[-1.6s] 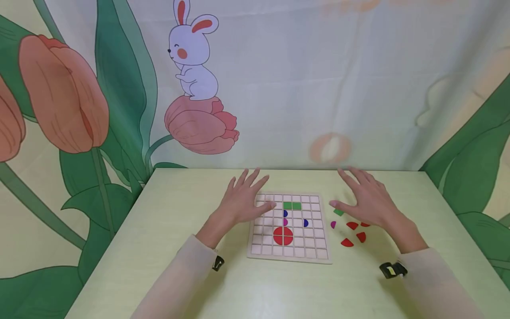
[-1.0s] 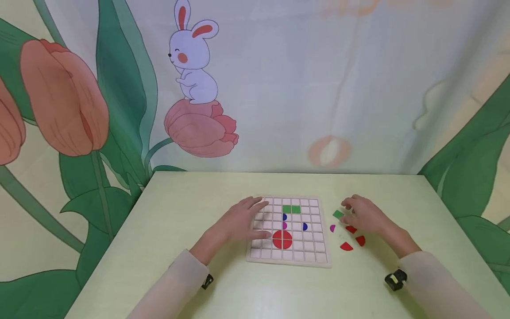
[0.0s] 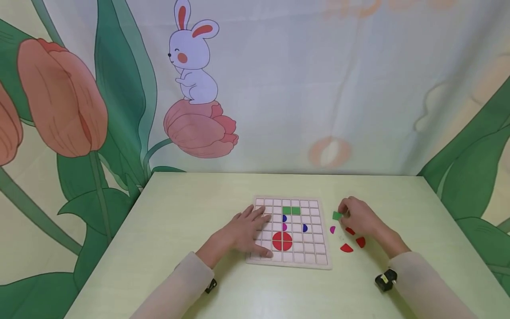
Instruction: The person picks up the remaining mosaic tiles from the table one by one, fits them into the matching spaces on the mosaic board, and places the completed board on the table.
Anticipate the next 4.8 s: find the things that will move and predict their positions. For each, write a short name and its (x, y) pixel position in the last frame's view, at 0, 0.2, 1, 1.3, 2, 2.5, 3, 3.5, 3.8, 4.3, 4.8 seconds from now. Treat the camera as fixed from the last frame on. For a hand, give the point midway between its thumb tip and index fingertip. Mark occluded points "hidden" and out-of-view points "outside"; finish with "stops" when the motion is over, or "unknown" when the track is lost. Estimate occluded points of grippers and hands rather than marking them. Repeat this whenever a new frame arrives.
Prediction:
green square tile: (337, 216) (337, 216) (310, 207) (306, 208) stops
magenta semicircle tile: (332, 229) (332, 229) (332, 229) (332, 229) (332, 229) (332, 229) (332, 229) (333, 229) (333, 229) (323, 211) (309, 215)
right hand: (332, 212) (332, 212) (308, 201) (304, 203) (303, 204) (320, 209) (325, 221) (326, 224) (326, 224) (316, 210) (304, 211)

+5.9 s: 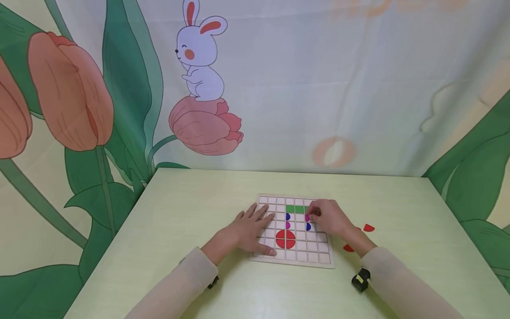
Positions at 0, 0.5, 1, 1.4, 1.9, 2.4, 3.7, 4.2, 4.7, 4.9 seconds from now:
red quarter-circle tile: (354, 231) (354, 231) (354, 231) (354, 231) (351, 230) (308, 233) (301, 236) stops
right hand: (304, 212) (304, 212) (326, 205) (346, 226) (342, 224) (306, 226) (298, 228) (297, 229) (327, 214) (348, 213)

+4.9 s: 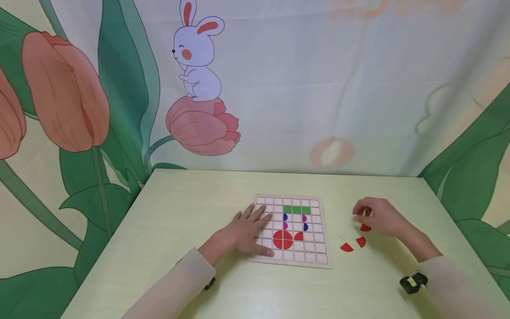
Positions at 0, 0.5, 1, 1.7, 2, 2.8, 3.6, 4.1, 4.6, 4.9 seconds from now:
red quarter-circle tile: (365, 228) (364, 228) (364, 228) (367, 226) (361, 229) (323, 231) (312, 233) (309, 236) stops
right hand: (345, 213) (355, 223) (356, 224) (355, 223) (348, 220) (319, 224) (306, 226) (303, 228) (303, 228) (317, 225)

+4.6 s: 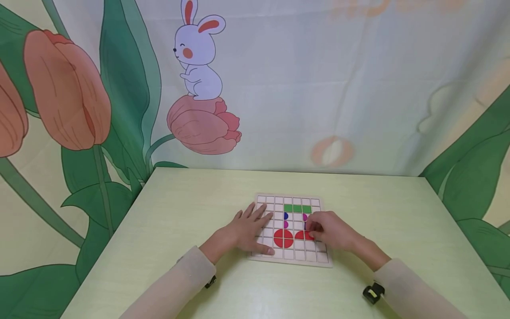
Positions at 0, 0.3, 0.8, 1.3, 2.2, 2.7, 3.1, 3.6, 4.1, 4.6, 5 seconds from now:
red quarter-circle tile: (347, 247) (347, 247) (346, 246) (349, 245) (303, 242) stops
right hand: (303, 227) (317, 224) (339, 238) (340, 239) (298, 233) (296, 235) (296, 236) (297, 236) (310, 228) (351, 230) (353, 237)

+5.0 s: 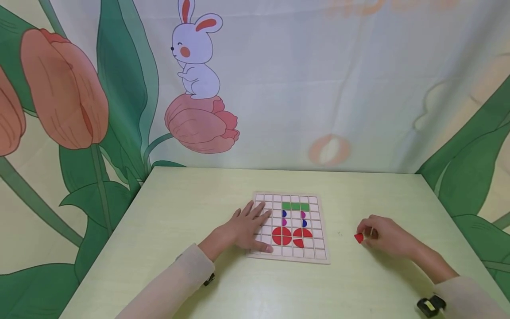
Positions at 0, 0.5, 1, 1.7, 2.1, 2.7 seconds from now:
red quarter-circle tile: (359, 237) (357, 238) (320, 241) (308, 242) stops
right hand: (351, 234) (350, 232) (317, 232) (305, 235) (304, 234) (297, 237)

